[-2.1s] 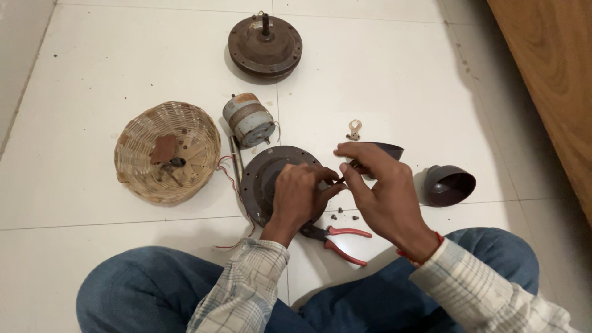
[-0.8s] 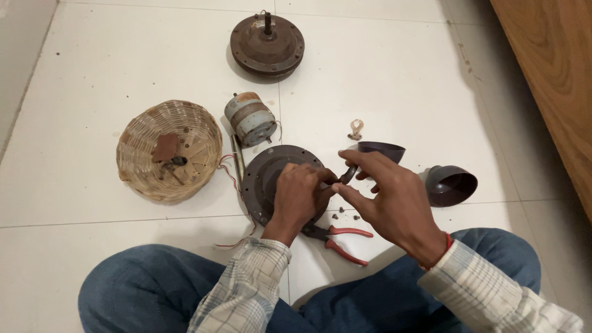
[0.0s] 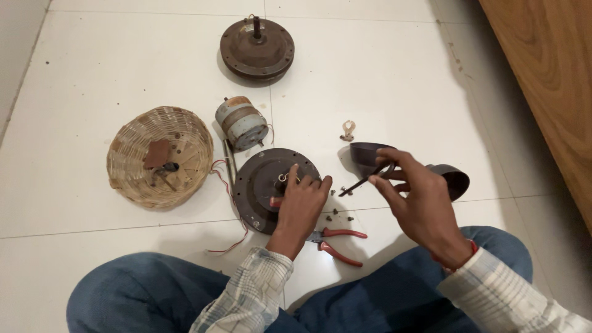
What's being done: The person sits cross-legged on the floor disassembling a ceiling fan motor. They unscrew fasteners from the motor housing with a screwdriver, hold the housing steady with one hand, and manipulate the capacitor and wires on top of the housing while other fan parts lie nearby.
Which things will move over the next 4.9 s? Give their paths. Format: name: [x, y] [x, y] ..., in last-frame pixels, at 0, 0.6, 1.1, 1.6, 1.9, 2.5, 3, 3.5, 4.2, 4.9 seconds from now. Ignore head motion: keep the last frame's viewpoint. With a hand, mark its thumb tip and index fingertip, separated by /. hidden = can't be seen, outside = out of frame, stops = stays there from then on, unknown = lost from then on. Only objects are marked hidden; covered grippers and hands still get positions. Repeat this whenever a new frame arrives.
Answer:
black-shafted screwdriver: [367, 179] [367, 190] [368, 191] [366, 191] [367, 190] [368, 193] [362, 175] [361, 173] stops
dark round fan motor housing with red label: [276, 191] [276, 191] [276, 191] [279, 191] [279, 191] [285, 191] stops
left hand: [316, 195]/[324, 181] [318, 191]/[325, 171] [336, 200]/[344, 179] [284, 189]/[294, 174] [285, 185]/[289, 172] [293, 192]/[291, 164] [295, 189]/[290, 167] [300, 188]/[293, 172] stops
right hand: [372, 182]/[381, 152] [368, 198]/[373, 172] [368, 199]/[373, 174] [367, 199]/[372, 174] [368, 198]/[373, 174] [369, 200]/[376, 177] [372, 168]/[390, 158] [367, 151]/[387, 149] [361, 156]/[377, 156] [360, 152]/[377, 150]

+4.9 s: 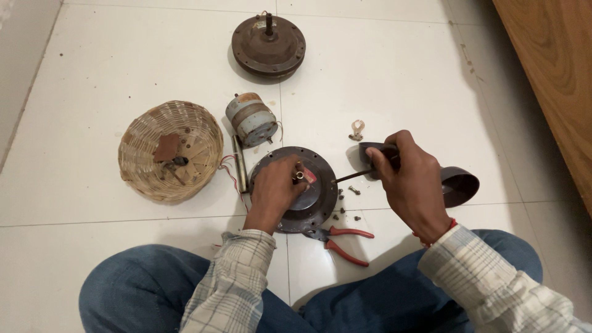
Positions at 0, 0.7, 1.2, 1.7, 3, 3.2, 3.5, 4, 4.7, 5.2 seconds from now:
black-shafted screwdriver: [366, 172] [360, 170] [349, 170] [344, 171] [356, 163] [364, 165] [369, 167] [370, 168] [367, 169] [364, 172]
left hand: [306, 186]/[298, 170] [307, 186]/[300, 170] [307, 186]/[285, 163] [307, 185]/[284, 168] [303, 183]/[286, 170] stops
right hand: [369, 152]/[386, 150] [360, 153]/[376, 150] [354, 142]/[370, 139] [346, 132]/[360, 132] [351, 133]/[370, 130] [365, 138]/[380, 139] [372, 140]/[390, 147] [375, 140]/[391, 147] [364, 146]/[373, 151] [357, 153]/[370, 157]

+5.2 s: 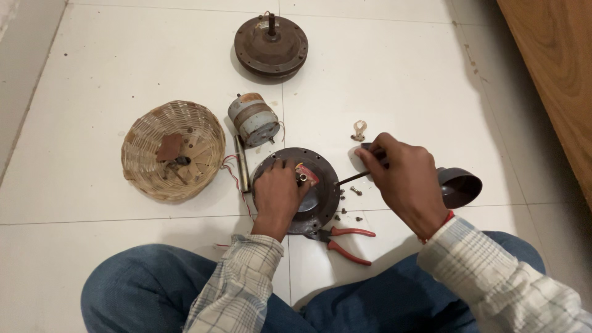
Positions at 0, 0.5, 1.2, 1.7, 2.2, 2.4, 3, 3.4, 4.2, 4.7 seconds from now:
black-shafted screwdriver: [366, 173] [359, 176] [356, 178] [346, 187] [368, 184] [360, 184] [363, 182] [360, 185] [370, 192] [370, 188]
left hand: [310, 185]/[291, 169] [307, 185]/[290, 168] [318, 187]/[277, 155] [318, 186]/[285, 156] stops
right hand: [359, 154]/[372, 157] [369, 167]/[379, 167] [375, 166]/[376, 162] [357, 171]/[361, 175] [378, 187]/[392, 181] [381, 175]/[387, 176] [371, 183]/[381, 175] [378, 178]/[379, 175] [378, 199]/[398, 204] [379, 194]/[391, 189]

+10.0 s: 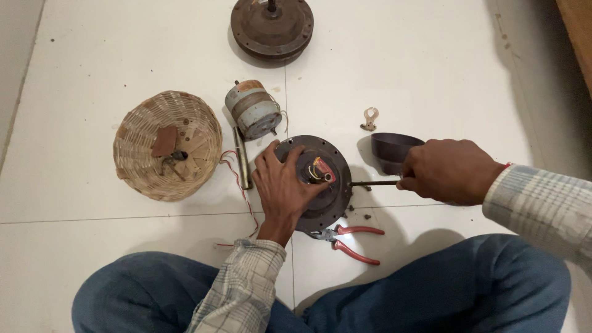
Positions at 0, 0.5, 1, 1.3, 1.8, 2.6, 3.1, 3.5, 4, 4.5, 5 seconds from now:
black-shafted screwdriver: [390, 183] [392, 182] [395, 183] [395, 184] [392, 185] [400, 194] [393, 187] [397, 192] [373, 181] [376, 177] [370, 175]
right hand: [401, 185]/[413, 187] [406, 183]/[415, 184] [408, 185]/[422, 189] [407, 185]/[422, 189] [402, 188]/[414, 188] [415, 204]/[432, 199] [402, 194]/[428, 195] [414, 198]/[435, 190] [411, 182]/[422, 175] [394, 174]/[411, 177] [376, 176]/[390, 176]

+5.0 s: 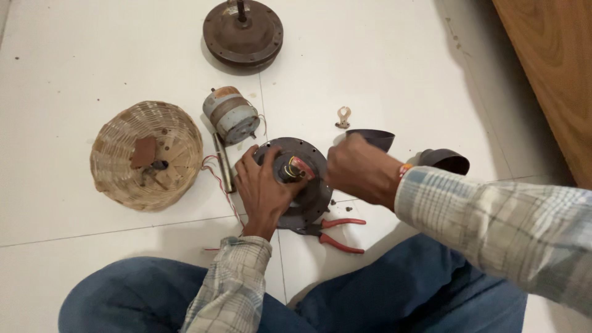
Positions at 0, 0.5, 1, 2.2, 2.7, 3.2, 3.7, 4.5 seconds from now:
left hand: [307, 180]/[279, 150] [306, 179]/[276, 149] [301, 177]/[272, 148] [299, 178]/[273, 151] [304, 172]/[278, 139] [346, 180]/[345, 169] [340, 175]/[338, 168] [336, 172]/[344, 162]
right hand: [354, 172]/[367, 170] [365, 163]/[364, 159] [367, 172]/[366, 165] [354, 175]/[365, 164] [355, 179]/[367, 183] [339, 153]/[346, 149] [324, 162]/[329, 145] [352, 158]/[355, 157]

